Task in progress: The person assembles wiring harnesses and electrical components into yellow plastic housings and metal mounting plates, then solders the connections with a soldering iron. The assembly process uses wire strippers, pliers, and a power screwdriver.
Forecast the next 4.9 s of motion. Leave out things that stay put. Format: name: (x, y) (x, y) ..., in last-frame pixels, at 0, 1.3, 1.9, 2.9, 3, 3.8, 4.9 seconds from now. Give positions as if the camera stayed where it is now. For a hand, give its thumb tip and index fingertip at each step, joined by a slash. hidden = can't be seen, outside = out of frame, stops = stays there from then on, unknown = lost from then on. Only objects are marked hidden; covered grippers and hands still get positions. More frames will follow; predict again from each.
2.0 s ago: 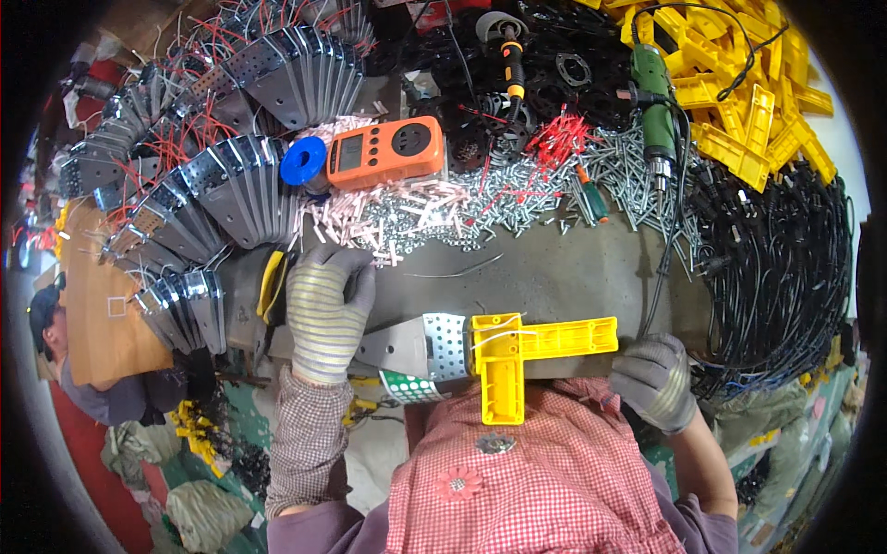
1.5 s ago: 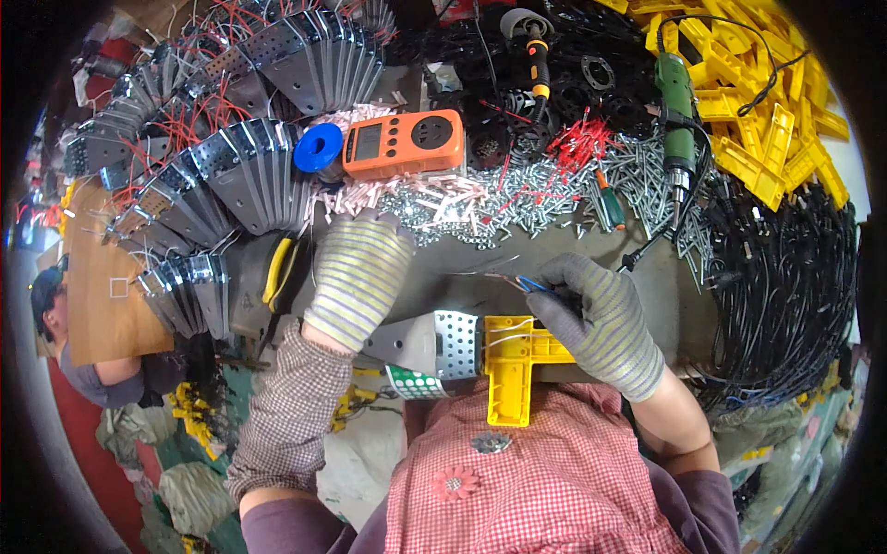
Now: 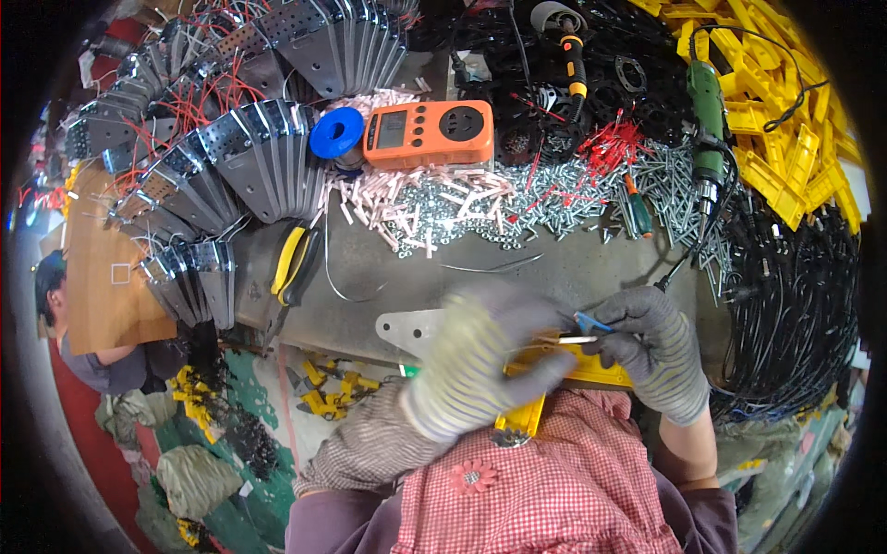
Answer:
black power cord: (665, 281) (668, 286) (668, 286) (672, 293) (671, 293) (687, 278) (694, 257)
white insulating sleeve: (577, 339) (578, 399) hidden (587, 373) (579, 375) hidden hidden
white insulating sleeve: hidden (557, 340) (547, 344) (580, 361) hidden hidden hidden
left hand: (536, 340)/(532, 314) (541, 353)/(537, 332) (547, 358)/(546, 336) (556, 381)/(569, 309) (551, 366)/(570, 305) (531, 209)/(522, 196) (527, 287)/(522, 272)
right hand: (602, 345)/(603, 320) (584, 351)/(582, 338) (582, 357)/(585, 336) (607, 367)/(603, 343) (591, 381)/(585, 362) (640, 319)/(626, 308) (570, 285)/(576, 265)

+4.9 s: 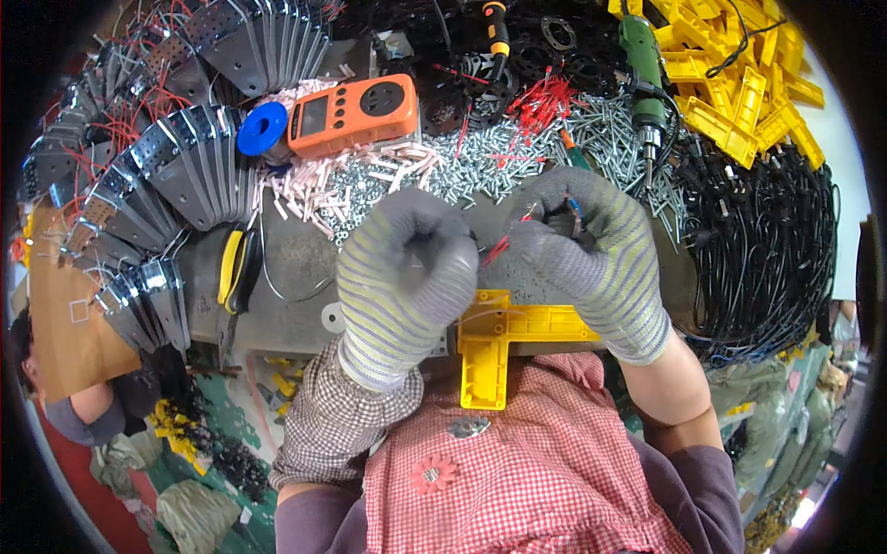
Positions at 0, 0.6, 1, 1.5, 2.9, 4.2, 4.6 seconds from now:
black power cord: (640, 197) (629, 197) (608, 201) (595, 234) stops
indicator light with red leads: (495, 251) (460, 253) (416, 282) (434, 288) (458, 348) (446, 330) (447, 324)
left hand: (462, 249)/(454, 234) (475, 279)/(468, 266) (424, 296)/(412, 275) (433, 298)/(420, 276) (498, 330)/(495, 314) (507, 314)/(498, 300) (510, 328)/(504, 308)
right hand: (505, 238)/(511, 217) (521, 269)/(531, 250) (522, 288)/(531, 274) (527, 319)/(519, 296) (525, 335)/(533, 306) (537, 330)/(537, 305) (537, 322)/(543, 310)

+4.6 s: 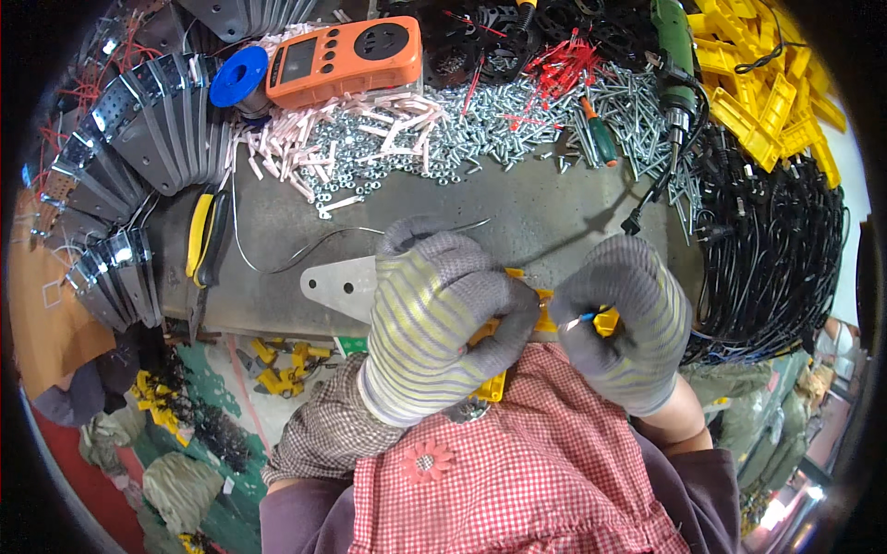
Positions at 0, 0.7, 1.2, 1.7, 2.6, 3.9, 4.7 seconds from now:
black power cord: (632, 223) (632, 233) (623, 228) (611, 270) (638, 212) (635, 235) (631, 220)
indicator light with red leads: (449, 310) (450, 296) (461, 316) (457, 300) (514, 278) hidden hidden
left hand: (523, 319)/(521, 297) (512, 337)/(501, 319) (505, 324)/(500, 299) (449, 321)/(449, 288) (500, 293)/(503, 268) (498, 296)/(499, 275) (506, 307)/(497, 286)
right hand: (555, 314)/(566, 303) (544, 337)/(543, 324) (543, 335)/(537, 309) (572, 269)/(578, 247) (538, 280)/(541, 263) (560, 326)/(561, 296) (537, 304)/(553, 291)

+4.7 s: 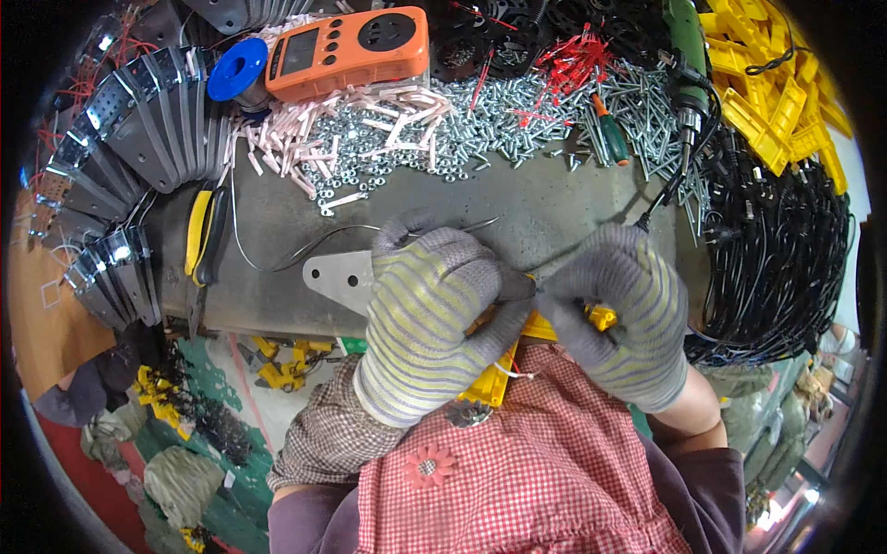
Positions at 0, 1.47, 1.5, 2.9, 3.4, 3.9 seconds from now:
black and orange soldering iron: hidden outside outside (631, 163) (633, 167) (698, 202)
silver solder wire: (272, 271) (272, 271) (272, 271) (307, 250) (305, 258) (290, 277)
left hand: (516, 309)/(509, 288) (510, 316)/(513, 290) (501, 317)/(507, 284) (487, 275)/(500, 264) (483, 276)/(496, 266) (482, 341)/(496, 325)
right hand: (548, 307)/(565, 295) outside outside (661, 104)/(642, 101) (662, 108)/(644, 102) (732, 148)/(706, 126)

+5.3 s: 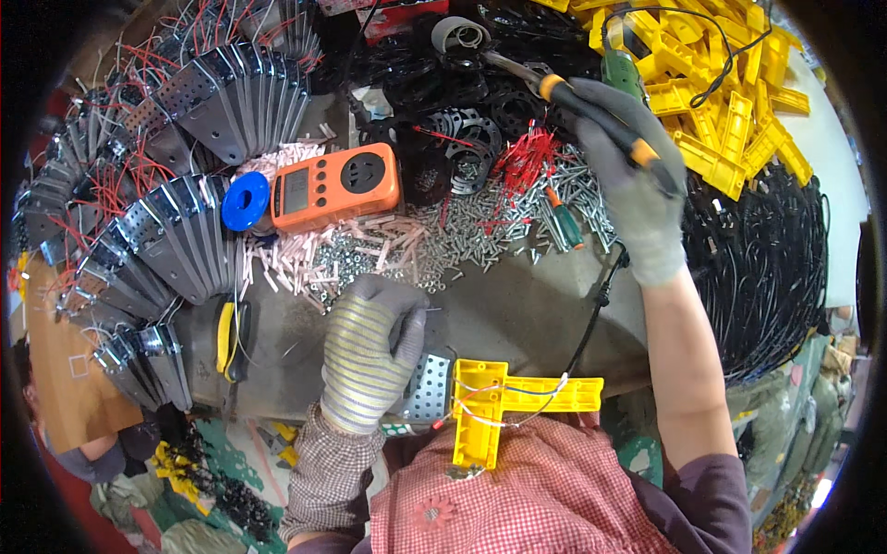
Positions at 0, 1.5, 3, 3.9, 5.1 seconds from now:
yellow plastic housing with metal plate: (480, 392) (526, 394) (524, 398) (486, 404) (498, 395)
white insulating sleeve: (563, 381) (511, 372) (515, 368) (493, 376) (496, 392)
black and orange soldering iron: (582, 105) (483, 98) stops
small green and orange screwdriver: (564, 220) (564, 220) (564, 220) (564, 220) (571, 418)
left hand: (414, 314)/(418, 302) (508, 425)/(502, 402) (504, 403)/(497, 381) (478, 404)/(508, 333) (477, 386)/(502, 333)
right hand: (594, 120)/(589, 90) (550, 387)/(552, 357) (526, 386)/(535, 363) (527, 409)/(526, 379) (569, 443)/(552, 415)

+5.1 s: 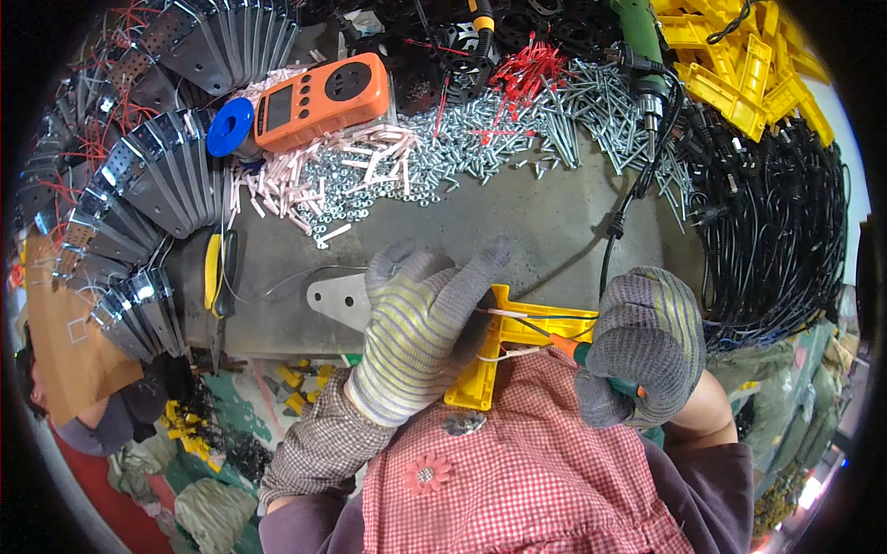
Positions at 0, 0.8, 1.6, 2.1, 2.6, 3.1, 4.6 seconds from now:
yellow plastic housing with metal plate: (496, 324) hidden (470, 340) (427, 298) (434, 283) (466, 277) (441, 290)
black power cord: (615, 229) (615, 229) (615, 229) (605, 212) (563, 266) (560, 265) (572, 266)
small green and orange screwdriver: (579, 355) hidden hidden (562, 131) stops
left hand: (473, 315)/(501, 250) (639, 346)/(683, 246) (419, 348)/(423, 247) (388, 345)/(367, 257) (457, 342)/(440, 316) (457, 301)/(451, 290) (456, 383)/(451, 338)
right hand: (576, 385)/(557, 350) (556, 370)/(538, 325) (663, 230)/(662, 216) (624, 199)/(614, 169) (589, 273)/(587, 260) (587, 268)/(574, 255) (766, 79)/(756, 69)

